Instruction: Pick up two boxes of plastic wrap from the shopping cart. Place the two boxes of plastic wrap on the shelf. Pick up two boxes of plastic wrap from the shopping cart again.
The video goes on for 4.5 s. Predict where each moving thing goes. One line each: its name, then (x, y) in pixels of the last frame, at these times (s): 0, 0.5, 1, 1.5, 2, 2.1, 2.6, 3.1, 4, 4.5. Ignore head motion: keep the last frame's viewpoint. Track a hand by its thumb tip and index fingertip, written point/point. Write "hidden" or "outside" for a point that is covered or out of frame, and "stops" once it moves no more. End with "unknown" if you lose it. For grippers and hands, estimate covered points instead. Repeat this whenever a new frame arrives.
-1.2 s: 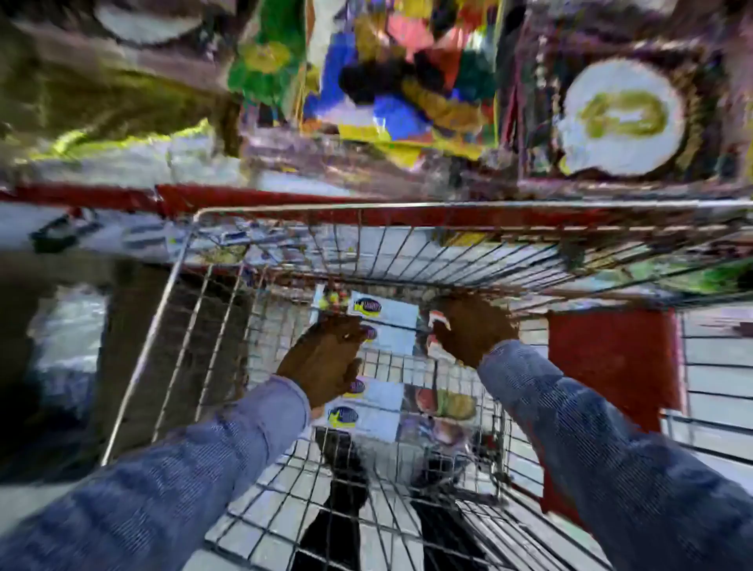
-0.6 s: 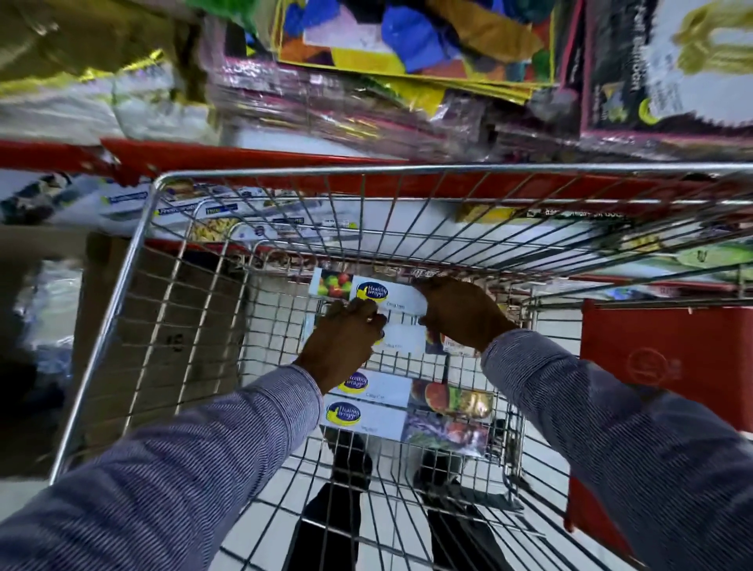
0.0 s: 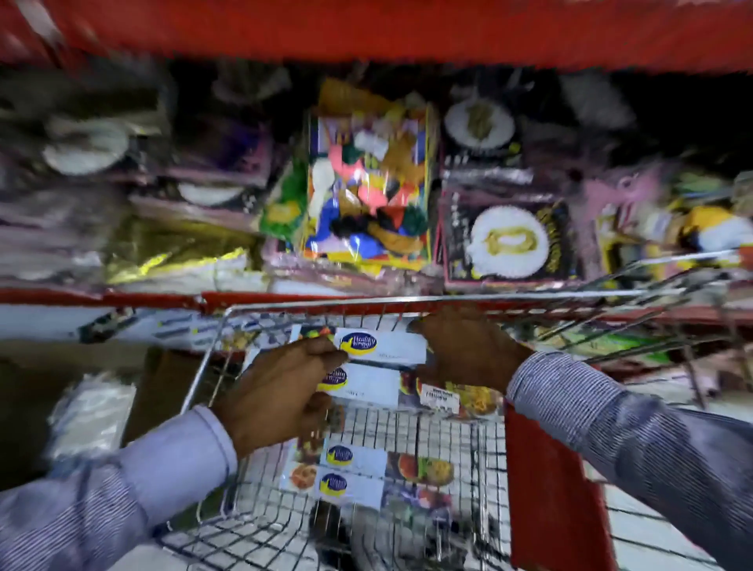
light blue plastic wrap box: (394, 347) outside outside outside outside outside outside stops
light blue plastic wrap box with price sticker: (379, 389) (507, 49) outside outside outside outside outside outside outside outside
left hand: (316, 407)/(341, 358) (325, 56)/outside outside outside outside outside outside outside (341, 449)/(344, 404) (334, 485)/(336, 484)
right hand: (407, 371)/(413, 339) outside outside outside outside outside outside outside (429, 394)/(435, 339) (390, 467)/(384, 432)

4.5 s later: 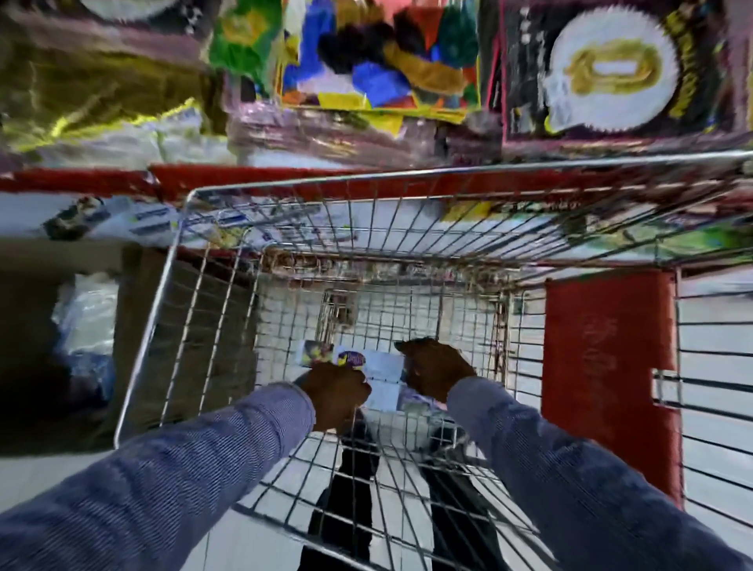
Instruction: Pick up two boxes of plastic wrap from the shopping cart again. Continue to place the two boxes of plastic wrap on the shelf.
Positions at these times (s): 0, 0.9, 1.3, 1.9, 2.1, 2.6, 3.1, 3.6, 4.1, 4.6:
light blue plastic wrap box: (382, 364) (416, 294) hidden hidden hidden hidden hidden hidden hidden hidden
light blue plastic wrap box with purple end: (379, 396) (390, 371) hidden hidden hidden hidden hidden hidden hidden hidden
left hand: (346, 393)/(349, 392) (361, 383)/(367, 346) (326, 260)/(341, 35) unknown
right hand: (407, 376)/(400, 340) (433, 320)/(430, 279) unknown

